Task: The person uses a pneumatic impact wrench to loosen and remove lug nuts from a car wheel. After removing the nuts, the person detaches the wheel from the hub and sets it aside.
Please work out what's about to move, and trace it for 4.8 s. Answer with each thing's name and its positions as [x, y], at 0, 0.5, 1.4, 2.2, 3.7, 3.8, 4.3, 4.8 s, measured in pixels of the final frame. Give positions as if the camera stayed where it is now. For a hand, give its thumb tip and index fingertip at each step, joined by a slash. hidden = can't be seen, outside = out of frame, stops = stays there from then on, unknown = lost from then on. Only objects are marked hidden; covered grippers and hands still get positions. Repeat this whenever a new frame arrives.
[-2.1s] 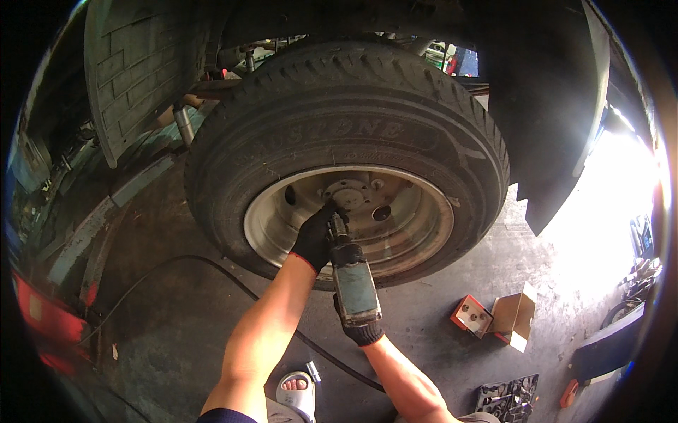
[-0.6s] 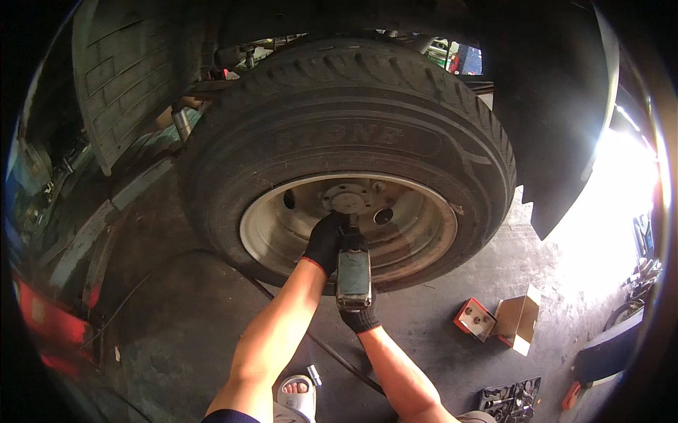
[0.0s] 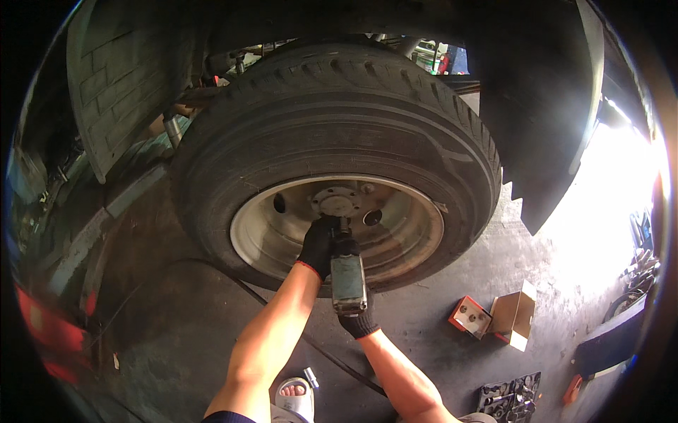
pneumatic impact wrench: [347, 275] [348, 300] [380, 368] [365, 360] [371, 362] [370, 362] [373, 358] [375, 363]
long steel axle shaft with flange: [337, 204] [337, 204] hidden hidden [324, 196] [329, 208] [319, 209] [336, 233]
slim chrome socket: [344, 224] [338, 246] [353, 320] hidden [351, 335] stops
handful of metal nuts: hidden hidden [401, 283] [461, 309] stops
black air hose: [307, 337] [314, 354] [412, 351] [473, 358] [404, 402] [404, 403] [409, 402] [392, 405]
left hand: [337, 217]/[342, 219] [334, 232]/[341, 237] [405, 276]/[406, 281] [464, 301]/[461, 304] [347, 192]/[289, 188] [349, 200]/[290, 193] [335, 204]/[274, 205] [322, 257]/[296, 257]
right hand: [351, 283]/[339, 272] [342, 310]/[338, 293] [402, 357]/[401, 350] [355, 342]/[351, 336] [377, 366]/[377, 355] [375, 367]/[374, 357] [365, 362]/[362, 346] [361, 367]/[355, 346]

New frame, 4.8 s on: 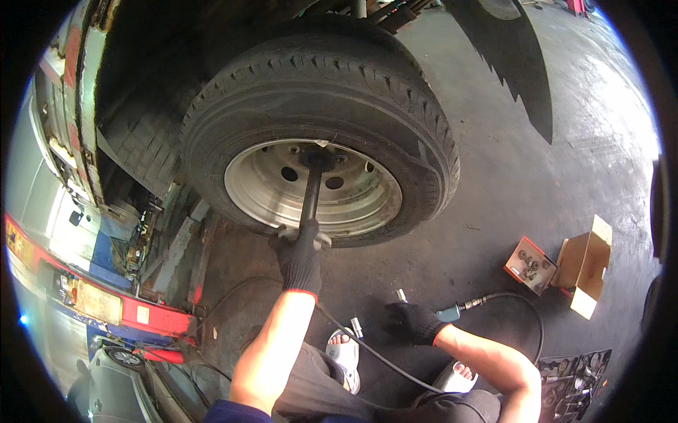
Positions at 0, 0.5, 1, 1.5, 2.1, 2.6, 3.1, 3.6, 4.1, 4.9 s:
long steel axle shaft with flange: [311, 199] [306, 224] [318, 229] [323, 261] [294, 297] [299, 396] outside outside outside hidden
left hand: [310, 222]/[296, 225] [298, 305]/[307, 303] [293, 329]/[291, 300] [287, 387]/[300, 390] [302, 232]/[313, 243] [304, 389]/[308, 394] [233, 420]/[235, 422] [177, 421]/outside [151, 407]/[161, 412] unknown
right hand: [385, 328]/[388, 306] [323, 313]/[324, 307] [318, 298]/[310, 300] [308, 374]/[327, 362] outside outside unknown

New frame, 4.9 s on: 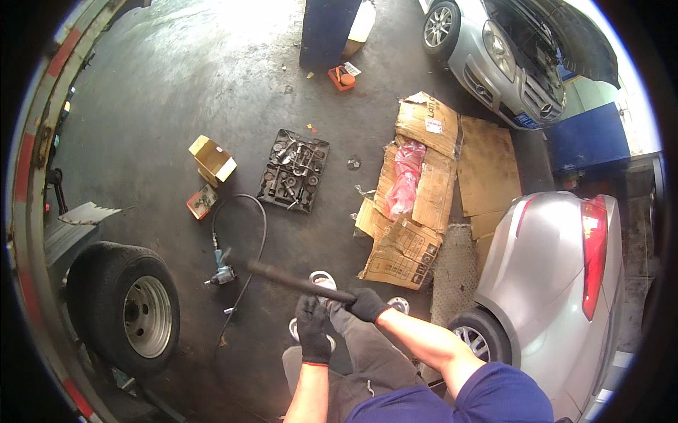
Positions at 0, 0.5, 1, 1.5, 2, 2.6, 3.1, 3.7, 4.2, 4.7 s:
long steel axle shaft with flange: [316, 289] [355, 207] [342, 167] [339, 143] [329, 135] [335, 137] [331, 132] [330, 116] stops
left hand: [317, 311]/[308, 299] [288, 294]/[287, 291] [285, 229]/[280, 227] [242, 211]/[237, 203] [246, 216]/[241, 204] [250, 210]/[246, 199] [250, 217]/[245, 205] [255, 211]/[247, 204] [254, 206]/[247, 202] [251, 247]/[247, 251]
right hand: [343, 305]/[342, 300] [362, 244]/[366, 246] [346, 183]/[351, 187] [336, 144]/[345, 145] [337, 142]/[340, 144] [345, 153]/[347, 157] [340, 155]/[347, 153] [335, 143]/[341, 139] [284, 184]/[279, 177] [234, 258]/[224, 258]

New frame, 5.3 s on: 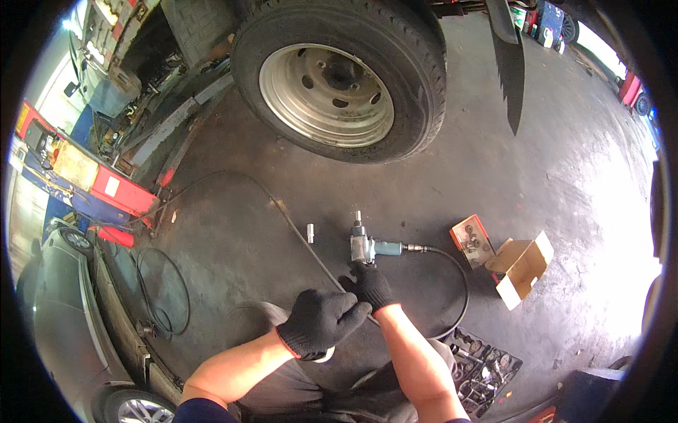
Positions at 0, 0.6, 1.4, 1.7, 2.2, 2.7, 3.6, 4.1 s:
large chrome socket: [310, 233] [310, 233] [310, 233] [310, 233] [310, 228] [394, 213] [379, 230] [370, 216]
left hand: [371, 309]/[351, 316] [381, 296]/[365, 295] [376, 217]/[367, 224] [379, 201]/[369, 210] [312, 188]/[303, 191] [307, 215]/[299, 216] [352, 188]/[346, 197] [354, 237]/[352, 235]
right hand: [341, 280]/[350, 265] [363, 270]/[368, 262] [349, 251]/[358, 249] [340, 239]/[349, 238] [317, 236]/[325, 235] [382, 224]/[391, 222] [372, 234]/[382, 234] [363, 220]/[369, 212]

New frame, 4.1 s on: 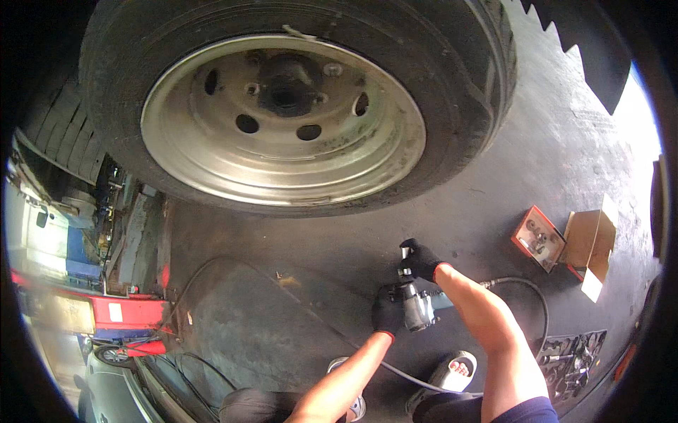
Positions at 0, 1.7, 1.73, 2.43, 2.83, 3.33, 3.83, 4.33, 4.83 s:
large chrome socket: [406, 253] [394, 248] stops
left hand: [398, 291]/[394, 286] [297, 102]/[279, 101] [299, 102]/[280, 101] [282, 209]/[277, 210] [308, 289]/[301, 286] [363, 334]/[355, 325] [419, 319]/[400, 312] [416, 319]/[400, 315] [418, 319]/[402, 310]
right hand: [400, 263]/[403, 247] [388, 258]/[396, 246] [388, 258]/[396, 245] [388, 260]/[393, 245] [388, 260]/[388, 245] stops

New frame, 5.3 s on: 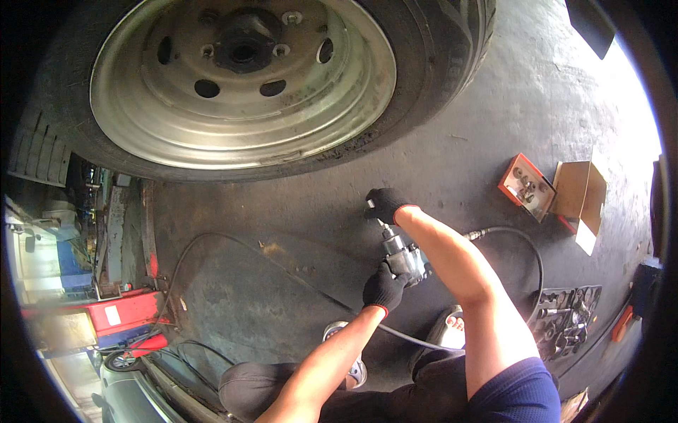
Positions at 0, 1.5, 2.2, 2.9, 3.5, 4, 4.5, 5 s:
pneumatic impact wrench: [406, 262] [407, 266] [409, 265] [397, 263] [405, 266] [341, 112] [371, 69] [353, 76]
large chrome socket: [372, 204] [377, 210] [379, 212] [376, 210] [380, 197] [260, 21] hidden hidden
black air hose: [413, 339] [443, 339] [467, 334] [457, 341] [407, 379] [193, 400] [217, 333] [215, 320]
left hand: [407, 274]/[389, 270] [395, 265]/[384, 260] [399, 254]/[393, 239] [373, 226]/[365, 230] [393, 212]/[398, 223] [265, 30]/[286, 30] [264, 11]/outside [259, 3]/outside
right hand: [367, 214]/[369, 201] [385, 234]/[391, 226] [517, 184]/[518, 171] [421, 264]/[414, 244] [425, 259]/[424, 249] [339, 155]/[335, 114] [342, 118]/[339, 92] [339, 121]/[343, 92]

